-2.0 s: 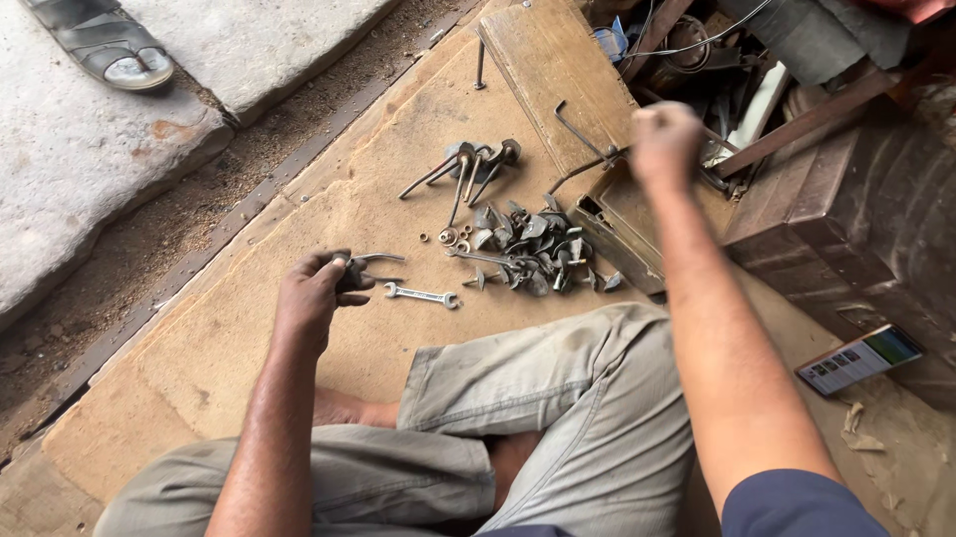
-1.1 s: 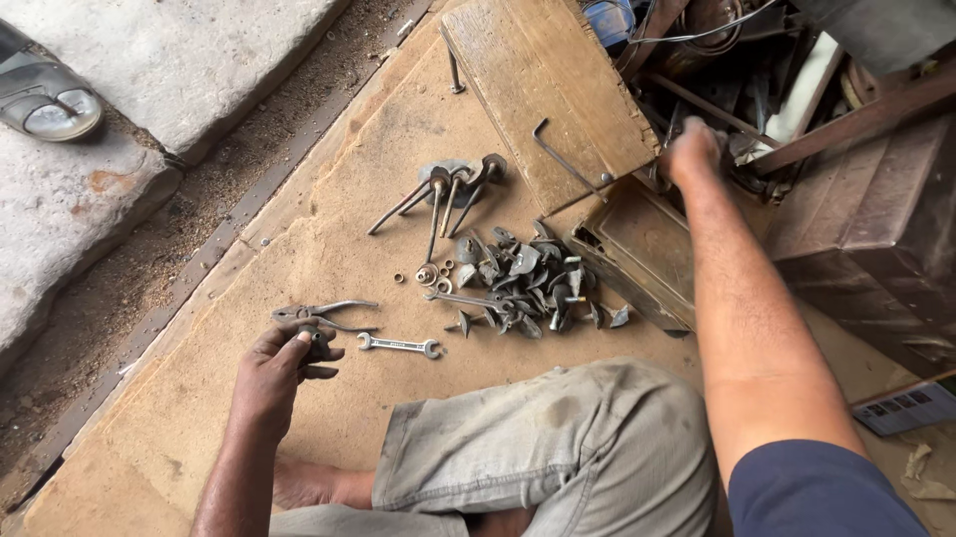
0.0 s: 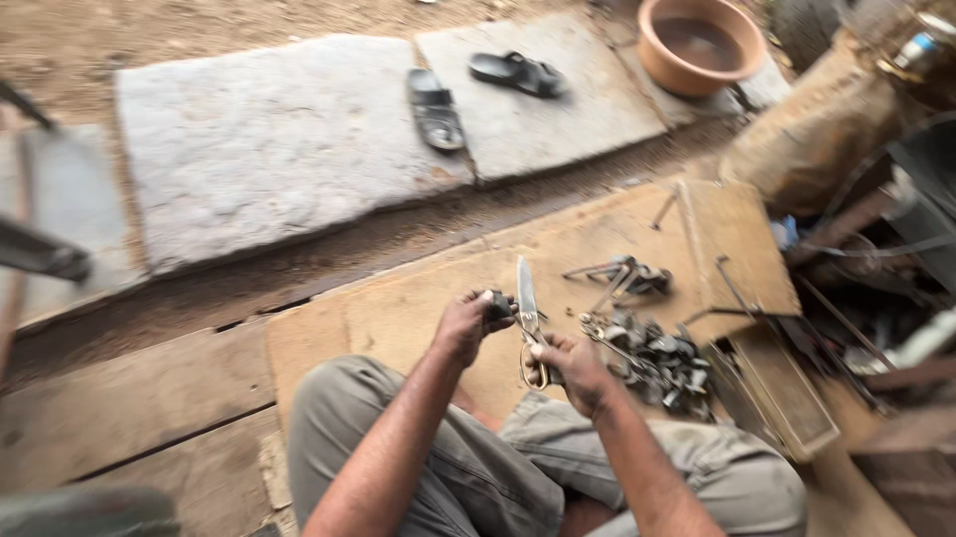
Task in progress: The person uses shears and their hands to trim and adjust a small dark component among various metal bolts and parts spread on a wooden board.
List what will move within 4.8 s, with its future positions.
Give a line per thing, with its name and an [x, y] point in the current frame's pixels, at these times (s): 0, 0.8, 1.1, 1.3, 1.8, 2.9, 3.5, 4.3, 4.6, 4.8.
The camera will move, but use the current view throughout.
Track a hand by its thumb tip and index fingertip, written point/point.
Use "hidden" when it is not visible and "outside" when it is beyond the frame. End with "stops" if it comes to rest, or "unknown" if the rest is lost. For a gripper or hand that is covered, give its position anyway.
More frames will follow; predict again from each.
large metal shears: [529, 321] [505, 324] [535, 311] [555, 316] [543, 318] [534, 323] [538, 323] [539, 325] [531, 322] [526, 324]
small dark rubber-headed bolt: [497, 307] [487, 290] [490, 276] [496, 277] [504, 273] [524, 299] [529, 303] [530, 307] [521, 305] [516, 300]
left hand: [488, 292]/[499, 292] [487, 276]/[494, 280] [483, 269]/[489, 266] [485, 268]/[492, 267] [493, 277]/[498, 271] [522, 299]/[520, 297] [525, 302]/[521, 299] [523, 309]/[522, 304] [515, 308]/[514, 301] [512, 303]/[513, 297]
right hand: [537, 350]/[531, 349] [515, 362]/[503, 368] [523, 358]/[526, 364] [517, 368]/[533, 359] [513, 364]/[526, 366] [527, 345]/[517, 371] [521, 349]/[523, 366] [524, 347]/[524, 367] [518, 357]/[525, 370] [515, 363]/[521, 373]

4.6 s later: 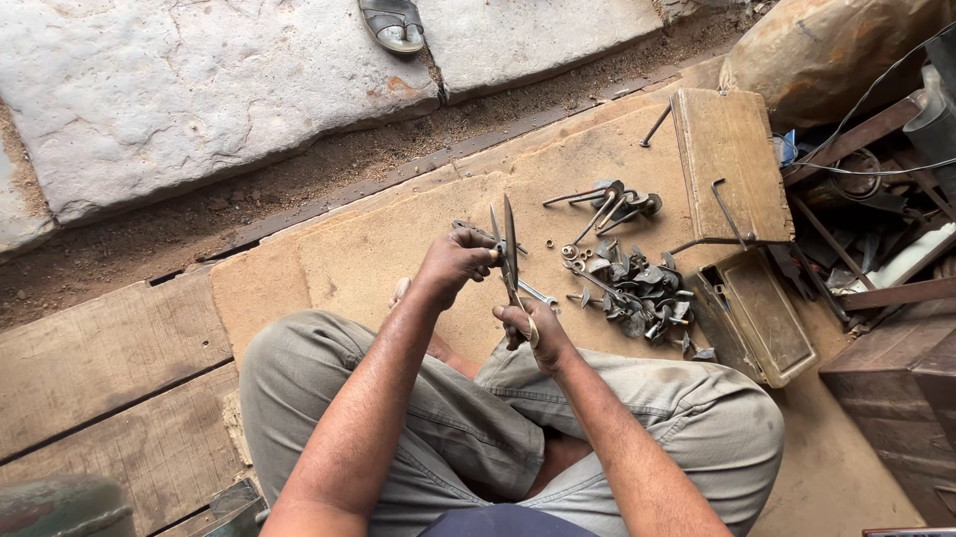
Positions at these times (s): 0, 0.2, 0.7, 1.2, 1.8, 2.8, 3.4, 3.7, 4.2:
left hand: [493, 255]/[492, 248] [489, 250]/[490, 244] [505, 244]/[506, 256] [495, 246]/[497, 255] [497, 238]/[497, 248] [492, 231]/[492, 246] [507, 251]/[510, 260] [495, 244]/[497, 258] [498, 238]/[503, 254]
right hand: [498, 308]/[506, 320] [495, 314]/[502, 323] [500, 299]/[503, 318] [501, 313]/[505, 323] [494, 309]/[506, 325] [497, 306]/[505, 319] [514, 294]/[508, 320] [504, 314]/[510, 324] [496, 309]/[507, 323]

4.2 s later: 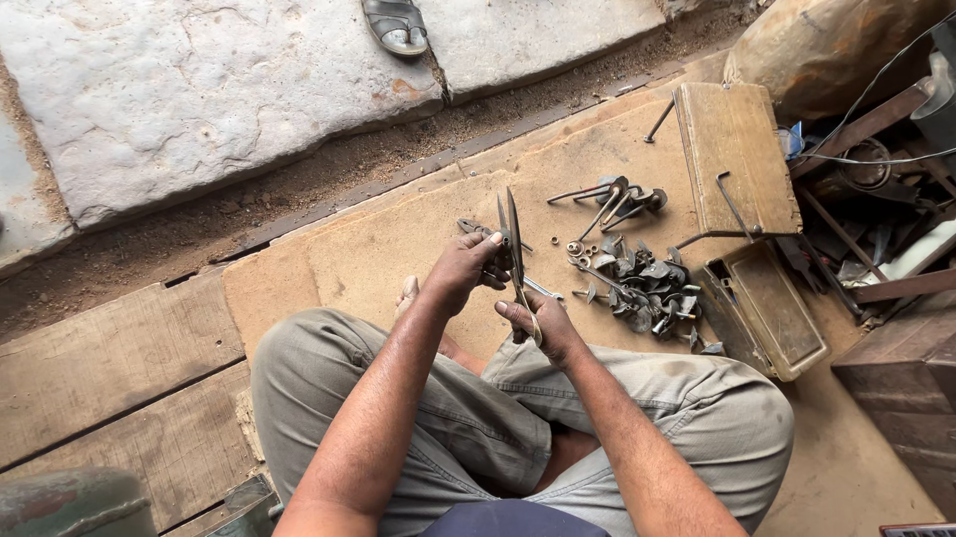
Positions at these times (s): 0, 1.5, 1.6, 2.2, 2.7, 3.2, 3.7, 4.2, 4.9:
left hand: [498, 235]/[504, 250] [510, 244]/[504, 232] stops

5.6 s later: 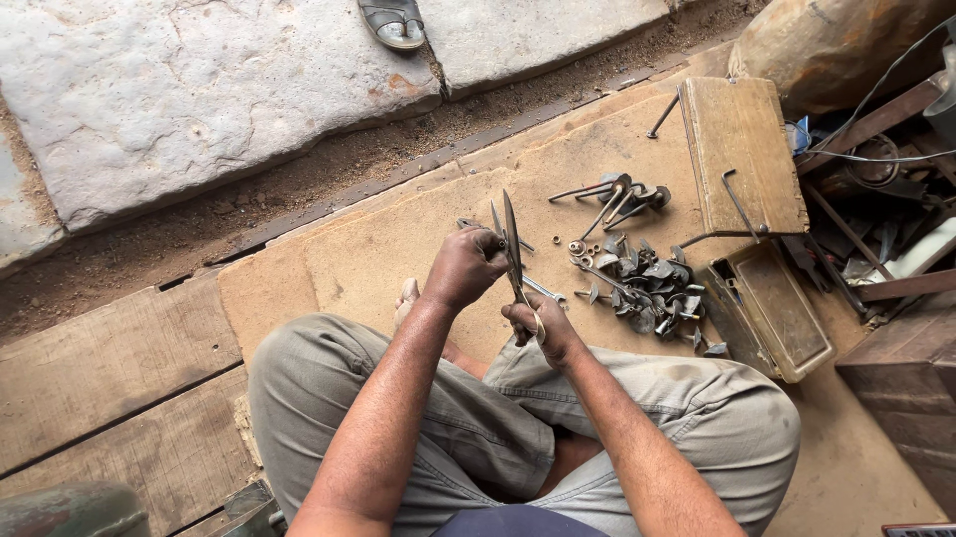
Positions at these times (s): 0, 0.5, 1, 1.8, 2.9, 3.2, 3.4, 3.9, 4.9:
large metal shears: [514, 267] [514, 264] [510, 269] [502, 273] [513, 290] [501, 321] [515, 359] [516, 345] [732, 264]
small dark rubber-headed bolt: [500, 245] [503, 245] [495, 248] [485, 242] [470, 254] [477, 282] [500, 275] [548, 259] [584, 322]
left hand: [504, 255]/[503, 249] [508, 249]/[505, 243] [498, 257]/[495, 257] [492, 253]/[494, 246] [464, 244]/[474, 252] [474, 264]/[479, 268] [566, 218]/[569, 228] [549, 270]/[543, 262] [580, 330]/[574, 325]
right hand: [503, 307]/[510, 317] [498, 303]/[511, 317] [498, 306]/[510, 319] [490, 310]/[505, 325] [503, 329]/[529, 331] [515, 363]/[528, 347] [523, 394]/[538, 381] [508, 382]/[538, 394] [702, 302]/[707, 316]

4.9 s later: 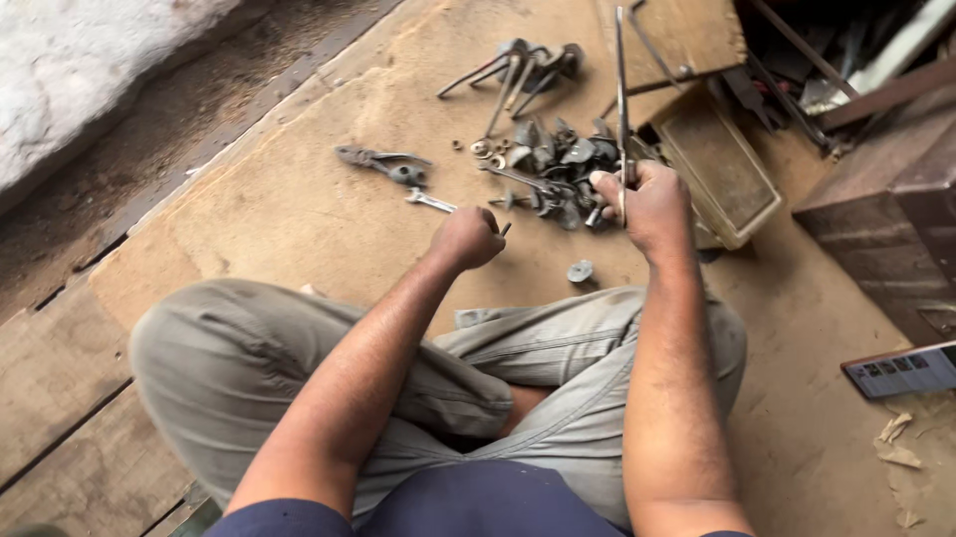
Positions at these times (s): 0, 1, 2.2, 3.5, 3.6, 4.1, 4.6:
large metal shears: [623, 127] [570, 155] [431, 202] [440, 210] stops
small dark rubber-headed bolt: [580, 273] [479, 168] [435, 166] [434, 182] [436, 182] [424, 178] [434, 189]
left hand: [497, 239]/[493, 235] [468, 161]/[474, 167] [415, 159]/[422, 172] [419, 162]/[426, 178] [420, 163]/[425, 178] [407, 157]/[413, 171] [419, 170]/[426, 183]
right hand: [599, 179]/[609, 193] [552, 191]/[556, 207] [435, 231]/[421, 260] [435, 236]/[434, 263] [437, 236]/[436, 262] [424, 257]/[439, 269] [433, 249]/[444, 266]

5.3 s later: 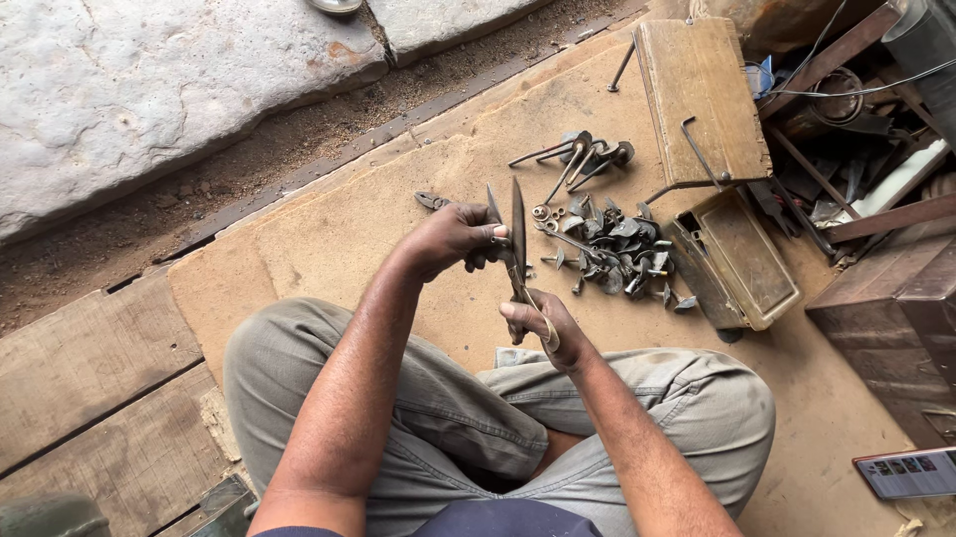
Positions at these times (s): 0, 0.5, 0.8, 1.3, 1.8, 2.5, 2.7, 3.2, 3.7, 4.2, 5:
small dark rubber-headed bolt: [502, 239] [511, 226] [509, 238] [501, 226] [511, 222] [495, 231] [502, 222] [512, 223] [503, 222] [512, 218] [499, 222]
left hand: [505, 229]/[501, 240] [507, 218]/[512, 232] [509, 227]/[507, 241] [498, 215]/[496, 230] [506, 220]/[511, 231] [494, 226]/[490, 236] [501, 214]/[497, 230] [510, 214]/[512, 233] [502, 214]/[496, 233] [510, 214]/[509, 229] [498, 207]/[495, 213]
right hand: [506, 308]/[513, 317] [501, 291]/[507, 302] [509, 297]/[507, 308] [507, 302]/[516, 311] [504, 288]/[506, 301] [501, 307]/[508, 313] [497, 301]/[507, 311] [510, 287]/[505, 301] [507, 299]/[515, 310] [507, 289]/[510, 301] [500, 293]/[506, 302]

